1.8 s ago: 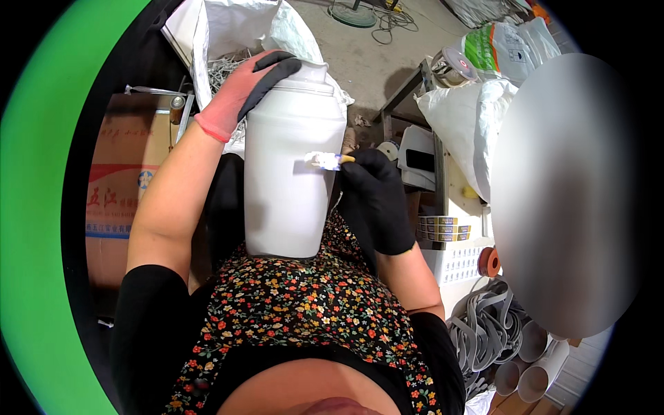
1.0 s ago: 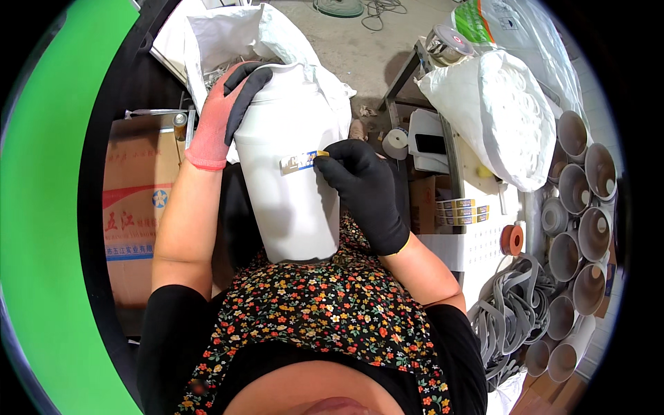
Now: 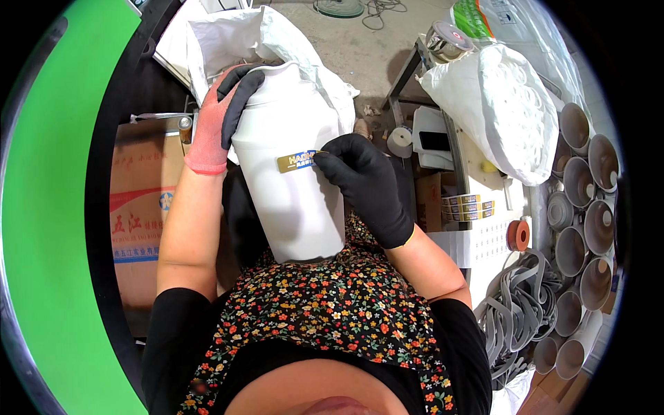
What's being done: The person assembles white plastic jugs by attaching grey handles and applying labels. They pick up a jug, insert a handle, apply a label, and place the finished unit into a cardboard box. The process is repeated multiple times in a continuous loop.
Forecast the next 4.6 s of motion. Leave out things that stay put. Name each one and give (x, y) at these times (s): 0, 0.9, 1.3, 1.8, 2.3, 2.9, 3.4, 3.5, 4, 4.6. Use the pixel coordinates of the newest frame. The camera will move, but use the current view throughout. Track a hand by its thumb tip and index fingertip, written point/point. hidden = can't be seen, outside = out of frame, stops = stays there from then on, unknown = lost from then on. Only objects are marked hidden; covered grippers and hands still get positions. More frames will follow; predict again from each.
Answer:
white plastic jug: (293, 164) (309, 148) (376, 152) (364, 178) (389, 192) (310, 184) (332, 191) (334, 179) (354, 188) (335, 213)
gold and blue label: (299, 161) (283, 218) hidden hidden hidden hidden (314, 148) (321, 143) hidden hidden
grey curved handle: hidden hidden hidden (537, 291) (458, 121) (382, 36) (330, 62) (321, 53) (362, 43) (342, 68)
left hand: (257, 76)/(264, 72) (201, 73)/(232, 49) (234, 61)/(234, 30) (277, 137)/(282, 104) (333, 137)/(332, 97) (247, 181)/(211, 124) (286, 241)/(299, 218) (292, 261)/(310, 249) (268, 119)/(264, 74) (309, 161)/(312, 138)
right hand: (317, 160)/(325, 158) (345, 116)/(325, 107) (345, 193)/(355, 170) (533, 292)/(546, 284) (450, 208)/(450, 184) (419, 85)/(393, 79) (361, 133)/(353, 124) (365, 136)/(357, 123) (400, 121)/(387, 116) (409, 140)/(390, 129)

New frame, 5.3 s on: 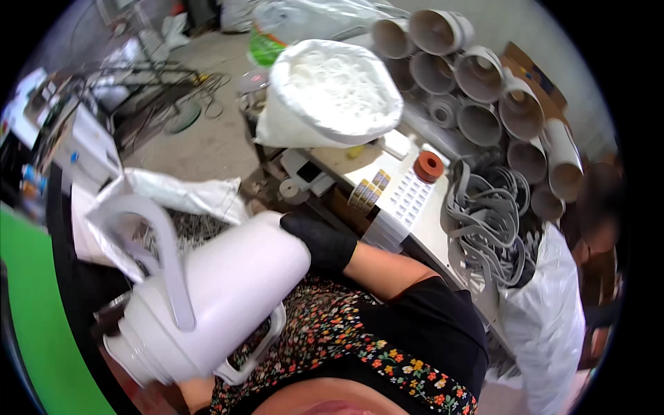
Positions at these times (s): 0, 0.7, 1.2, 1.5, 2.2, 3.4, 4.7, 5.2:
white plastic jug: (213, 296) (483, 13) outside outside (356, 0) stops
grey curved handle: (135, 207) outside outside hidden hidden hidden hidden hidden
white plastic jug: (160, 374) (160, 374) (160, 374) (160, 374) (160, 374) (138, 370) (146, 311) (76, 268)
left hand: (171, 268)/(181, 255) (220, 274)/(231, 264) (225, 280)/(230, 268) (216, 288)/(221, 275) (231, 306)/(230, 292) (173, 395)/(167, 388) (224, 326)/(217, 311) (145, 293)/(144, 286)
right hand: (281, 220)/(265, 226) (475, 10)/(490, 14) outside outside (285, 249)/(274, 250) (254, 276)/(247, 271) (294, 229)/(294, 228) (174, 229)/(174, 217)

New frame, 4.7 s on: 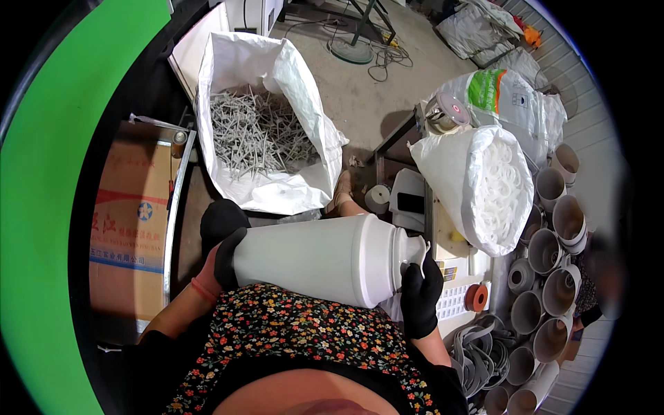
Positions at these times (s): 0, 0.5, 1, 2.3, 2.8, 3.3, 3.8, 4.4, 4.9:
white plastic jug: (322, 259) (319, 145) (357, 252) (329, 261) (329, 266) (333, 261) (368, 281) (326, 240) (310, 207)
left hand: (252, 255)/(258, 235) (212, 155)/(216, 147) (314, 262)/(315, 193) (331, 281)/(347, 230) (332, 291)/(352, 243) (337, 296)/(366, 261) (343, 270)/(364, 237) (279, 159)/(286, 167) (261, 89)/(273, 94)
right hand: (408, 263)/(405, 260) (348, 164)/(356, 153) (310, 252)/(317, 243) (354, 282)/(348, 270) (352, 295)/(350, 285) (354, 301)/(351, 297) (349, 309)/(348, 303) (425, 308)/(437, 306) (431, 307)/(435, 307)

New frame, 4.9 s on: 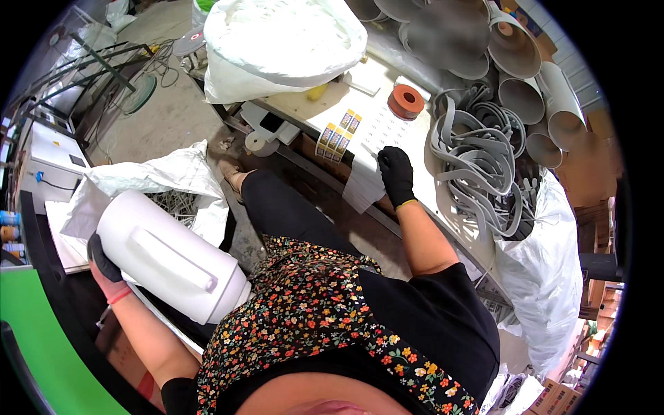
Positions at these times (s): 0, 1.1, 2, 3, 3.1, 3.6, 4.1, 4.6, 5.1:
white plastic jug: (171, 257) (173, 255) (203, 247) (179, 253) (191, 253) (186, 267) (185, 270) (179, 271) (187, 251)
gold and blue label: hidden hidden (352, 119) (267, 169) (256, 176) (176, 256) (175, 257) (175, 258) (185, 270)
left hand: (95, 238)/(103, 228) (98, 231)/(102, 223) (138, 209)/(152, 207) (107, 228)/(111, 213) (120, 223)/(123, 209) (129, 241)/(115, 227) (136, 247)/(123, 228) (168, 271)/(130, 230) (130, 268)/(95, 232)
right hand: (381, 160)/(383, 156) (172, 195)/(163, 156) (320, 136)/(322, 122) (310, 150)/(311, 147) (267, 173)/(265, 169) (185, 245)/(182, 239) (183, 250)/(181, 239) (191, 237)/(190, 218) (203, 202)/(197, 190)

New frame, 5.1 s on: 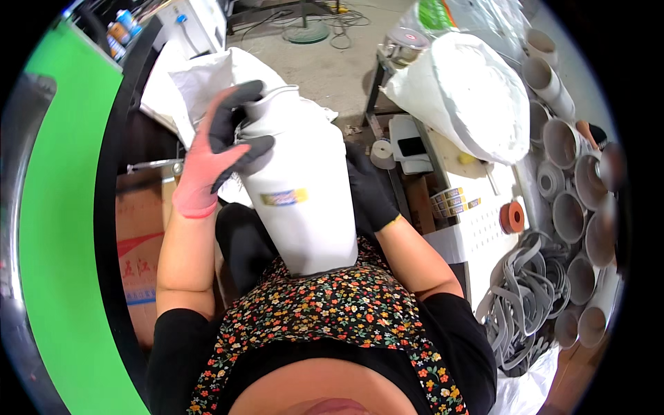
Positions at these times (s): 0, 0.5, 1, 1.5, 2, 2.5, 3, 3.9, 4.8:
white plastic jug: (301, 185) (336, 168) (319, 168) (327, 188) (263, 197) (281, 215) (315, 205) (307, 204) (327, 226)
gold and blue label: (283, 197) hidden hidden hidden hidden hidden (296, 150) hidden hidden
grey curved handle: hidden hidden (535, 238) (363, 132) (373, 138) (333, 38) (359, 50) (303, 57) (292, 74)
left hand: (257, 150)/(249, 91) (263, 128)/(254, 82) (277, 158)/(265, 107) (325, 215)/(308, 144) (242, 226)/(212, 159) (226, 237)/(233, 186) (311, 299)/(303, 249) (244, 197)/(242, 115) (278, 186)/(279, 152)
right hand: (336, 159)/(333, 146) (339, 225)/(339, 199) (528, 246)/(540, 246) (376, 216)/(370, 190) (379, 134)/(367, 124) (360, 115)/(341, 123) (378, 124)/(367, 131) (366, 126)/(345, 115) (354, 160)/(329, 163)

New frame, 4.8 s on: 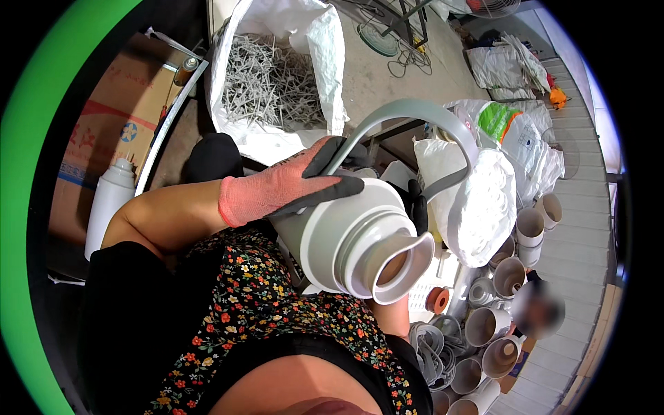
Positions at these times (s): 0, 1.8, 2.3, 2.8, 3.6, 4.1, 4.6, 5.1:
white plastic jug: (348, 237) (528, 307) (530, 301) hidden hidden hidden hidden hidden
grey curved handle: (427, 111) (543, 282) (546, 281) hidden hidden hidden hidden hidden
white plastic jug: (109, 207) (109, 207) (109, 207) (109, 207) (91, 179) (329, 190) (339, 231) (353, 186)
left hand: (346, 179)/(360, 148) (304, 176)/(314, 172) (270, 192)/(289, 179) (227, 166)/(232, 159) (101, 189)/(111, 177) (265, 167)/(289, 170) (277, 175)/(290, 186) (280, 125)/(286, 126)
right hand: (400, 201)/(378, 186) (526, 315)/(526, 309) (531, 307)/(534, 302) (359, 180)/(349, 170) (307, 210)/(300, 204) (421, 220)/(435, 212) (428, 258)/(426, 245) (433, 237)/(445, 212)

